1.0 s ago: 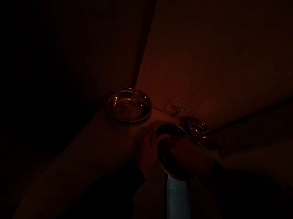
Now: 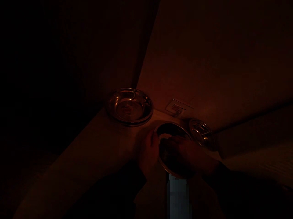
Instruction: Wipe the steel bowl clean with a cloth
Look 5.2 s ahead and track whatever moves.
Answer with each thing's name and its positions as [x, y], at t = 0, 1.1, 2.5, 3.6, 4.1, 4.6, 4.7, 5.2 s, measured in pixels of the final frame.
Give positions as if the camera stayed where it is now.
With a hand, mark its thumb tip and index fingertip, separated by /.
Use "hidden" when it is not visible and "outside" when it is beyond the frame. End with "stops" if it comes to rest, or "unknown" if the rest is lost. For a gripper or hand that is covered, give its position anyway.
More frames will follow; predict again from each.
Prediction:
right hand: [170, 149]/[163, 146] [165, 151]/[157, 146] [164, 150]/[158, 148] [164, 151]/[157, 150] [171, 162]/[163, 164] [168, 153]/[160, 151] [169, 154]/[162, 153] [168, 157]/[160, 155]

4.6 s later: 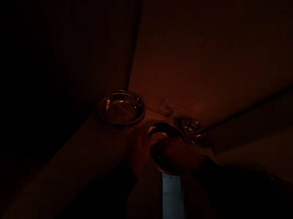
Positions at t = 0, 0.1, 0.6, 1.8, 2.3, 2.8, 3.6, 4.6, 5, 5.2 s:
deep steel bowl: [168, 148] [168, 148] [168, 148] [168, 151] [168, 151] [167, 151] [169, 154] [169, 151] stops
right hand: [161, 153]/[154, 151] [162, 154]/[156, 153] [162, 157]/[154, 155] [159, 152]/[153, 150] [161, 149]/[155, 147] [162, 146]/[157, 141] [159, 152]/[153, 149] [156, 150]/[151, 148] [161, 159]/[151, 155] [160, 151]/[151, 147]

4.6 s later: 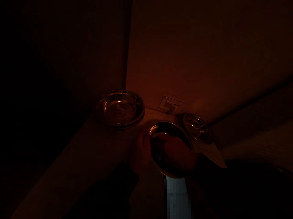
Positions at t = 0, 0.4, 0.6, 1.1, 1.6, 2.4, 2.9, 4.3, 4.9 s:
deep steel bowl: [171, 149] [172, 150] [171, 149] [170, 147] [170, 148] [168, 142] [169, 143] [170, 147] [168, 146]
dark cloth: [158, 148] [162, 150] [161, 146] [159, 141] [157, 143] [172, 142] [172, 147] [153, 147] [152, 148]
left hand: [147, 131]/[151, 127] [148, 131]/[153, 128] [148, 131]/[152, 128] [147, 132]/[150, 128] [146, 132]/[150, 128] [144, 131]/[144, 125] [144, 130]/[145, 125] [143, 130]/[146, 128] [143, 130]/[146, 129]
right hand: [158, 149]/[152, 147] [164, 158]/[153, 154] [163, 150]/[153, 146] [160, 145]/[154, 142] [159, 147]/[154, 146] [190, 148]/[176, 139] [184, 153]/[169, 146] [155, 149]/[148, 146] [153, 150]/[146, 146]

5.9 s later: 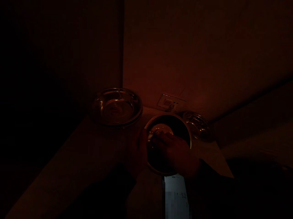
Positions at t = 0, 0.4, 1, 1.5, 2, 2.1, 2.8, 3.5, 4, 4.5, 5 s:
deep steel bowl: [168, 144] [167, 144] [167, 144] [170, 146] [170, 146] [169, 145] [167, 150] [169, 154] [170, 152] [168, 150] [168, 149]
dark cloth: [157, 147] [153, 147] [159, 147] [161, 150] [159, 147] [156, 142] [162, 152] [159, 150] [160, 142] [160, 138] [160, 138]
left hand: [143, 129]/[150, 132] [144, 129]/[150, 133] [144, 129]/[151, 131] [146, 130]/[153, 133] [146, 129]/[153, 135] [145, 129]/[152, 136] [146, 133]/[151, 130] [149, 133]/[154, 129] [151, 133]/[158, 132] stops
right hand: [158, 148]/[153, 143] [154, 149]/[148, 144] [162, 148]/[155, 141] [162, 149]/[156, 144] [161, 146]/[155, 142] [159, 145]/[154, 141] [162, 156]/[155, 151] [159, 152]/[154, 148] [162, 148]/[157, 145] [160, 148]/[156, 145] [160, 147]/[155, 145]

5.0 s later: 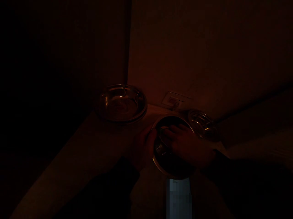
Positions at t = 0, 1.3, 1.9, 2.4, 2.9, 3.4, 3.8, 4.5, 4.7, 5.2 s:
deep steel bowl: [174, 147] [176, 143] [176, 145] [172, 144] [171, 142] [171, 144] [171, 143] [173, 145] [171, 143] [171, 141]
dark cloth: [165, 136] [171, 131] [161, 144] [157, 143] [163, 143] [163, 142] [156, 140] [158, 142] [160, 132] [160, 133]
left hand: [155, 129]/[162, 128] [154, 127]/[156, 122] [152, 128]/[155, 124] [148, 128]/[149, 124] [146, 126]/[152, 122] [145, 132]/[148, 125] unknown
right hand: [164, 146]/[160, 143] [170, 137]/[165, 129] [160, 148]/[156, 145] [156, 146]/[154, 144] [162, 155]/[156, 152] [158, 154]/[155, 151] [157, 142]/[152, 139] [157, 148]/[154, 147] [159, 133]/[156, 131] [160, 136]/[157, 132]

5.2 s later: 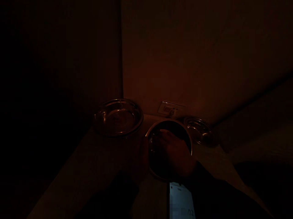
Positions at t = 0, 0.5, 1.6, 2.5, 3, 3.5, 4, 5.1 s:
dark cloth: [157, 142] [160, 141] [160, 137] [174, 142] [169, 143] [165, 145] [156, 148] [155, 153]
left hand: [144, 138]/[152, 138] [146, 138]/[152, 140] [145, 137]/[152, 139] [146, 143]/[148, 136] [145, 142]/[148, 135] [146, 146]/[148, 140] [144, 147]/[145, 140] [143, 144]/[144, 136]
right hand: [158, 146]/[154, 142] [161, 147]/[156, 143] [158, 146]/[154, 141] [178, 140]/[172, 134] [171, 145]/[163, 136] [165, 148]/[158, 141] [161, 149]/[155, 143] [154, 159]/[150, 156]

